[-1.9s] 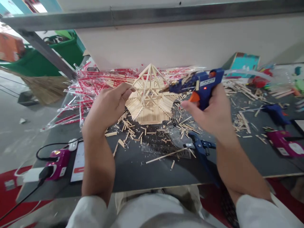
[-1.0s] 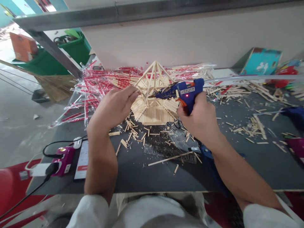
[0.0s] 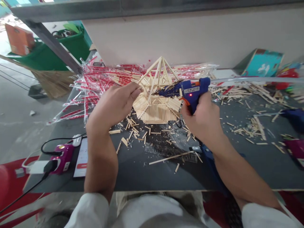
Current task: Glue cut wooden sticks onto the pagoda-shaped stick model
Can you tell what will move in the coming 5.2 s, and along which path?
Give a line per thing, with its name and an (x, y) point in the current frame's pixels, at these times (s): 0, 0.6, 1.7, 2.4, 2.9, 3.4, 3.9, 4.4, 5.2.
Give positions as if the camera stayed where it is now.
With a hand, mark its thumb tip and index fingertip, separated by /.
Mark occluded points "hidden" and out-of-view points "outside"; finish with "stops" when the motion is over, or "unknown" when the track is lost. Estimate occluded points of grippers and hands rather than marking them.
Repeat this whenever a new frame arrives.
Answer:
blue hot glue gun: (191, 91) (224, 104) (213, 106) (210, 108) (221, 114) (221, 118) (222, 121) (225, 120) (225, 120)
short wooden stick: hidden hidden hidden hidden hidden hidden hidden (167, 117) (172, 103)
left hand: (139, 92)/(138, 99) (138, 92)/(140, 95) (139, 91)/(138, 99) (139, 91)/(137, 100) (139, 91)/(140, 97) (135, 83)/(140, 85) (141, 90)/(141, 93) (162, 114)/(153, 115) (171, 107)/(163, 110)
right hand: (182, 105)/(192, 98) (199, 111)/(221, 107) (200, 117)/(209, 104) (201, 119)/(207, 105) (200, 118)/(213, 108) unknown

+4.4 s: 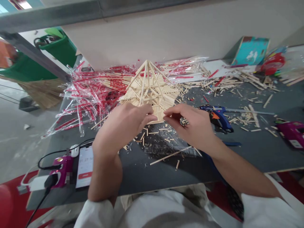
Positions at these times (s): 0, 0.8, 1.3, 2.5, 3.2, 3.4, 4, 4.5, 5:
short wooden stick: (160, 118) (165, 103) (165, 102) (164, 99) (153, 98) (151, 99) (146, 100) stops
left hand: (155, 116)/(147, 117) (163, 107)/(157, 111) (163, 106)/(158, 110) (157, 101)/(151, 105) (150, 104)/(150, 105) (148, 106)/(145, 106) (142, 106)/(138, 97) (143, 104)/(141, 96) (141, 103)/(141, 96)
right hand: (168, 117)/(166, 117) (171, 103)/(170, 102) (169, 104)/(169, 104) (172, 100)/(170, 100) (157, 96)/(154, 99) (157, 93)/(155, 98) (155, 94)/(151, 94) (153, 101)/(150, 103) (152, 102)/(149, 102)

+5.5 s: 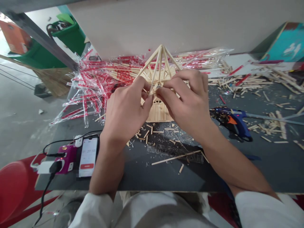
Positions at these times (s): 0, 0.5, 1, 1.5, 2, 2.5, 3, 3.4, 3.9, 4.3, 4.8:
blue-handled cutters: (209, 144) (209, 144) (209, 144) (209, 144) (209, 144) (209, 144) (209, 144) (209, 144) (209, 144) (210, 147) (218, 143)
short wooden stick: (154, 92) (153, 93) (153, 94) (171, 94) (174, 92) (173, 91) (173, 91) (172, 94) (174, 116) (175, 132) (177, 150)
left hand: (149, 97)/(151, 92) (149, 97)/(152, 91) (149, 97)/(151, 92) (168, 97)/(167, 94) (171, 93)/(170, 94) (171, 92)/(168, 95) (167, 94)/(171, 93) (167, 95)/(167, 98) (172, 113)/(172, 113) (181, 147)/(178, 141) (177, 151)/(176, 147)
right hand: (159, 97)/(156, 96) (158, 97)/(157, 97) (157, 97)/(154, 93) (173, 100)/(174, 88) (174, 95)/(175, 93) (174, 96)/(173, 90) (174, 95)/(173, 92) (186, 99)/(184, 93) (224, 157)/(234, 146) (213, 170)/(231, 147) (225, 167)/(220, 157)

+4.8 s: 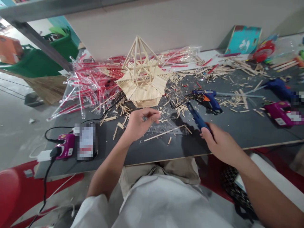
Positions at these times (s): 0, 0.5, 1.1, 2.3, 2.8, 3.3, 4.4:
blue-handled cutters: (199, 122) (171, 126) (166, 124) (167, 121) (190, 120) (189, 121) (188, 119)
short wooden stick: (160, 116) (158, 114) (156, 115) (158, 117) (157, 113) (163, 99) (148, 65)
left hand: (159, 115)/(159, 115) (157, 115)/(157, 119) (154, 116)/(154, 123) (154, 116)/(157, 119) (155, 115)/(155, 114) (161, 100)/(161, 102) (142, 71)/(147, 70)
right hand: (199, 128)/(198, 126) (173, 130)/(169, 134) (168, 134)/(163, 126) (170, 133)/(170, 138) (190, 129)/(200, 121) (186, 125)/(193, 113) (195, 82)/(200, 73)

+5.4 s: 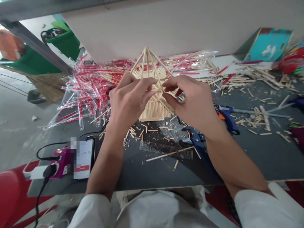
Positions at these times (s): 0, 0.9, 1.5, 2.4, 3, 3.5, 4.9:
short wooden stick: (159, 90) (158, 91) (157, 99) (151, 140) (147, 132) (155, 136) (156, 143)
left hand: (155, 92)/(157, 82) (153, 91)/(158, 74) (152, 101)/(153, 84) (151, 141)/(150, 137) (147, 132)/(144, 131) (155, 138)/(152, 134) (156, 144)/(153, 138)
right hand: (168, 94)/(161, 89) (166, 93)/(157, 84) (167, 100)/(161, 91) (154, 155)/(158, 150) (171, 140)/(169, 141) (183, 133)/(179, 132) (168, 158)/(167, 138)

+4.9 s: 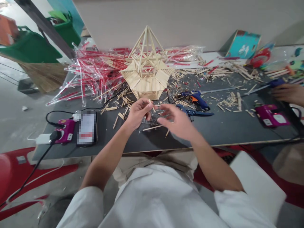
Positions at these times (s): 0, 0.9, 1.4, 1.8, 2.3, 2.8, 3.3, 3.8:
blue hot glue gun: (197, 98) (197, 98) (197, 98) (197, 98) (197, 98) (196, 97) (205, 88) (186, 91)
short wooden stick: (152, 106) (151, 103) (156, 106) (156, 109) (152, 104) (156, 105) (158, 106) (159, 108)
left hand: (153, 104)/(150, 105) (151, 105)/(149, 104) (157, 109)/(153, 108) (157, 111)/(154, 108) (152, 105)/(151, 103) (153, 106)/(154, 107) (156, 108)/(156, 107) (157, 109)/(157, 109)
right hand: (161, 117)/(162, 105) (202, 98)/(202, 101) (165, 109)/(165, 107) (155, 108)/(158, 113) (163, 115)/(169, 117) (191, 99)/(200, 97) (197, 96)/(207, 92) (182, 99)/(185, 97)

